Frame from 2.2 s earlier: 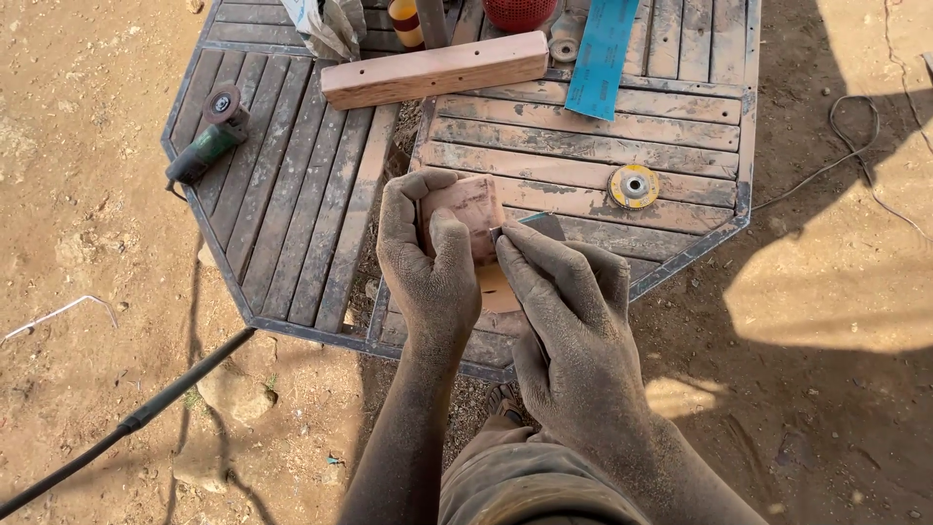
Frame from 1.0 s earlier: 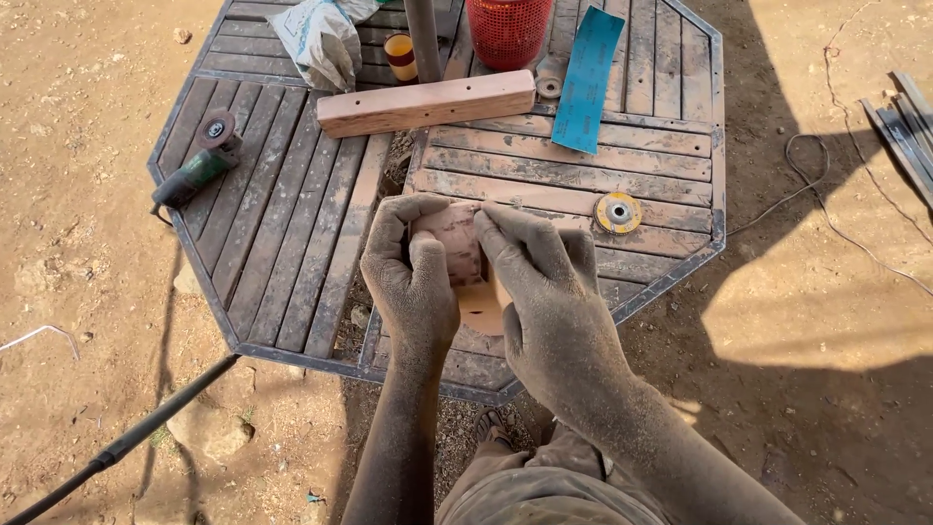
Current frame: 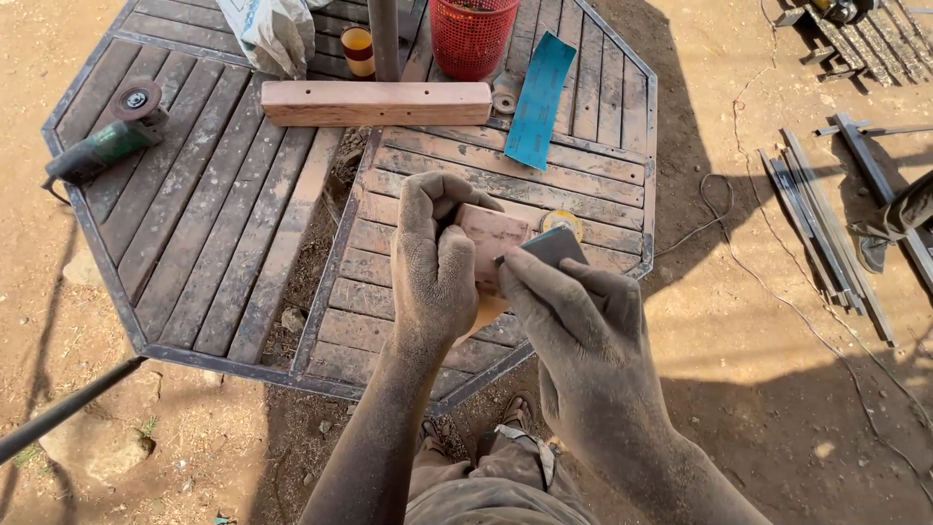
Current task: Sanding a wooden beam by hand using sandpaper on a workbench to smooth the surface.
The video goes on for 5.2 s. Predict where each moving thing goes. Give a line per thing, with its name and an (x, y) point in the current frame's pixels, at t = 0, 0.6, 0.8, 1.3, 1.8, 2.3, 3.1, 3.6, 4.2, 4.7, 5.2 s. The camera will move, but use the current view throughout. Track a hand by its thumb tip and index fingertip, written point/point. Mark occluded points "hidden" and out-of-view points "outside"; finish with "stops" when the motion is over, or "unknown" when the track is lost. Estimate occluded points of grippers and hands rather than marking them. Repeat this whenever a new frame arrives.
wooden beam with drilled holes: (490, 257) (538, 247) (492, 288) (539, 292) (555, 301) (576, 252) (478, 288) (489, 288) (502, 286) (428, 277) (335, 304)
folded dark sandpaper piece: (551, 248) (619, 223) (657, 241) (718, 278) (718, 283) (696, 278) (534, 269) (557, 238) (580, 220) (576, 302) (528, 370)
left hand: (455, 238)/(471, 200) (521, 242)/(530, 215) (568, 234)/(575, 213) (633, 257)/(636, 242) (641, 254)/(641, 242) (527, 217)/(538, 214) (432, 230)/(464, 232) (455, 229)/(486, 226) (476, 219)/(505, 215) (363, 194)/(389, 197) (174, 252)/(211, 240)
right hand: (551, 319)/(503, 274) (602, 296)/(577, 221) (631, 318)/(607, 236) (687, 365)/(678, 261) (702, 374)/(675, 279) (699, 362)/(696, 261) (545, 368)/(513, 283) (562, 334)/(536, 247) (582, 291)/(542, 237) (570, 316)/(559, 266) (519, 383)/(506, 341)

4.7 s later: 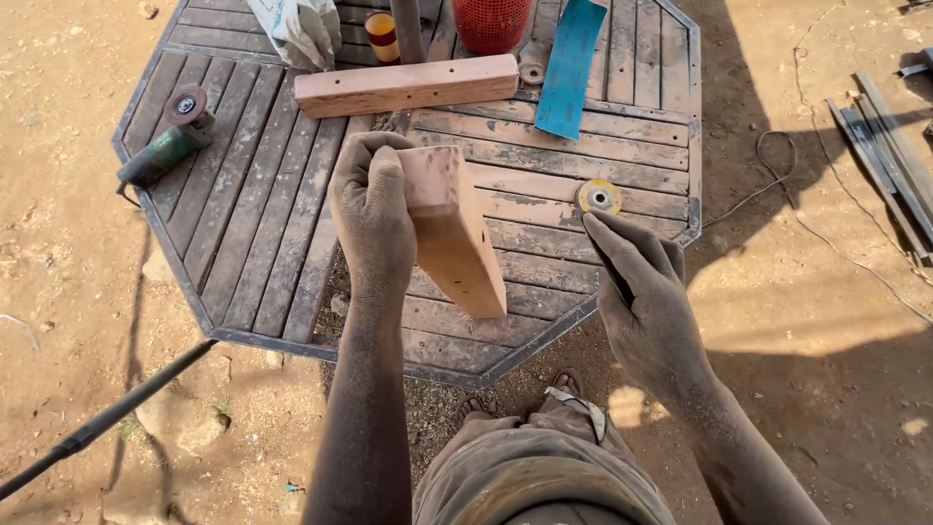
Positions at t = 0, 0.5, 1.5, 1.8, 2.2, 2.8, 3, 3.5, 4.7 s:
wooden beam with drilled holes: (455, 238) (368, 271) (400, 243) (433, 205) (430, 225) (399, 301) (400, 306) (413, 312) (482, 169)
folded dark sandpaper piece: (609, 255) (564, 331) (527, 330) (517, 264) (471, 221) (491, 236) (449, 253) (452, 246) (439, 211)
left hand: (386, 157)/(411, 159) (218, 226)/(250, 214) (357, 200)/(301, 172) (386, 177)/(343, 137) (332, 212)/(323, 226) (283, 325)/(274, 353) (281, 332)/(272, 358) (339, 362)/(294, 364) (400, 131)/(390, 198)
right hand: (604, 271)/(590, 219) (555, 344)/(540, 303) (518, 339)/(502, 305) (513, 276)/(497, 235) (488, 243)/(475, 220) (499, 247)/(489, 236) (465, 272)/(446, 260) (475, 263)/(451, 249) (512, 234)/(462, 224)

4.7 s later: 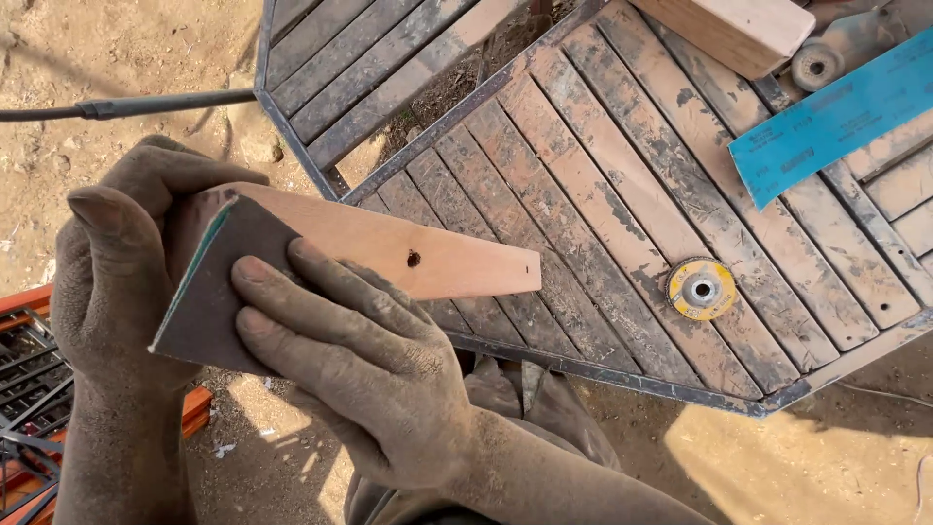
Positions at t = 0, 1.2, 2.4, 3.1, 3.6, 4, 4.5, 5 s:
wooden beam with drilled holes: (386, 251) (381, 289) (332, 197) (325, 220) (326, 234) (326, 222) (359, 242) (324, 270)
folded dark sandpaper piece: (226, 287) (581, 252) (407, 182) (413, 225) (477, 216) (264, 271) (128, 292) (425, 230)
left hand: (93, 196)/(254, 187) (356, 260)/(246, 120) (130, 164)/(145, 156) (101, 206)/(125, 194) (111, 233)/(138, 212) (187, 236)/(119, 184) (158, 223)/(191, 187) (200, 337)/(126, 264)
right hand: (294, 388)/(249, 321) (599, 250)/(597, 248) (420, 218)/(412, 176) (433, 256)/(423, 220) (502, 266)/(487, 215) (327, 299)/(269, 263) (254, 351)/(158, 257) (450, 294)/(440, 220)

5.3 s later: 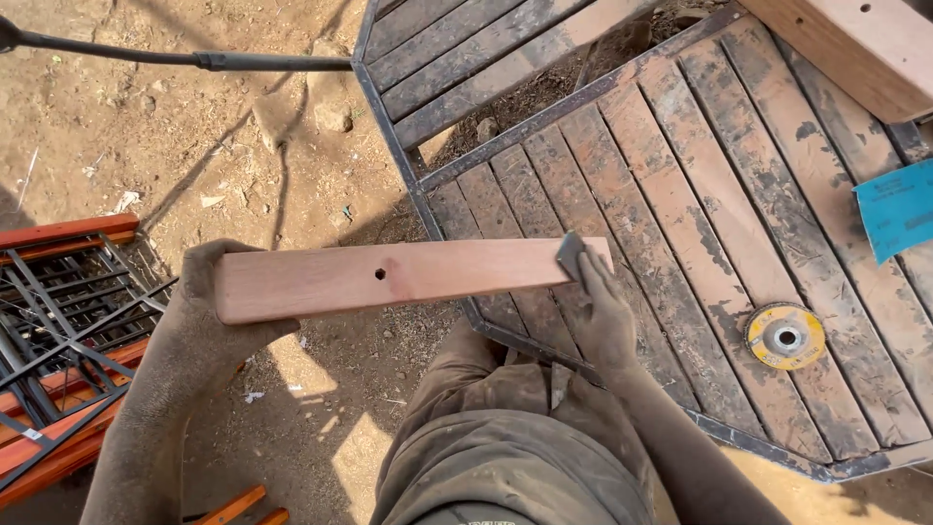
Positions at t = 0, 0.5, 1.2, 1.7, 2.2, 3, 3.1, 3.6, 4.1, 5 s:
wooden beam with drilled holes: (408, 274) (409, 276) (422, 189) (478, 182) (451, 211) (434, 192) (401, 196) (415, 200) (399, 231) (439, 210)
folded dark sandpaper piece: (570, 255) (632, 270) (591, 211) (388, 193) (458, 184) (546, 186) (590, 201) (369, 215) (675, 197) (580, 234)
left hand: (293, 332)/(239, 254) (320, 323)/(251, 249) (220, 98)/(295, 107) (307, 116)/(362, 128) (354, 134)/(401, 140) (264, 145)/(312, 150) (231, 155)/(277, 158) (226, 160)/(277, 163) (330, 263)/(256, 151) (223, 137)/(285, 150)
right hand: (574, 299)/(582, 255) (634, 274)/(641, 270) (590, 224)/(589, 197) (420, 257)/(401, 167) (490, 221)/(461, 156) (547, 212)/(545, 178) (594, 217)/(581, 226) (398, 252)/(374, 206) (693, 187)/(678, 200) (582, 247)/(573, 240)

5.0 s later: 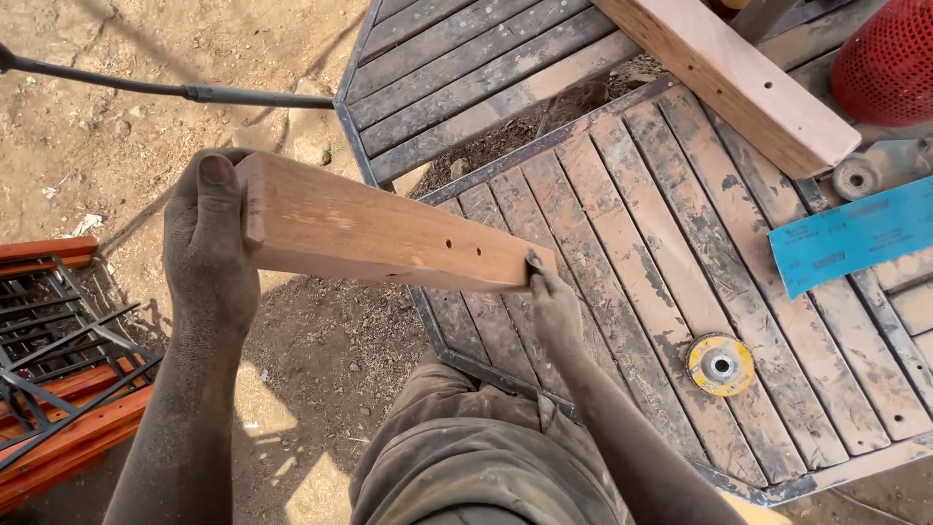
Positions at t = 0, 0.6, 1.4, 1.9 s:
wooden beam with drilled holes: (401, 236) (373, 265) (374, 252) (358, 263)
folded dark sandpaper piece: (535, 267) (561, 282) (566, 272) (398, 275)
left hand: (214, 165)/(266, 179) (236, 214)/(216, 223) (188, 202)/(244, 204) (189, 211)/(242, 220)
right hand: (536, 278)/(529, 273) (567, 276)/(559, 277) (567, 267)/(565, 247) (386, 329)/(375, 269)

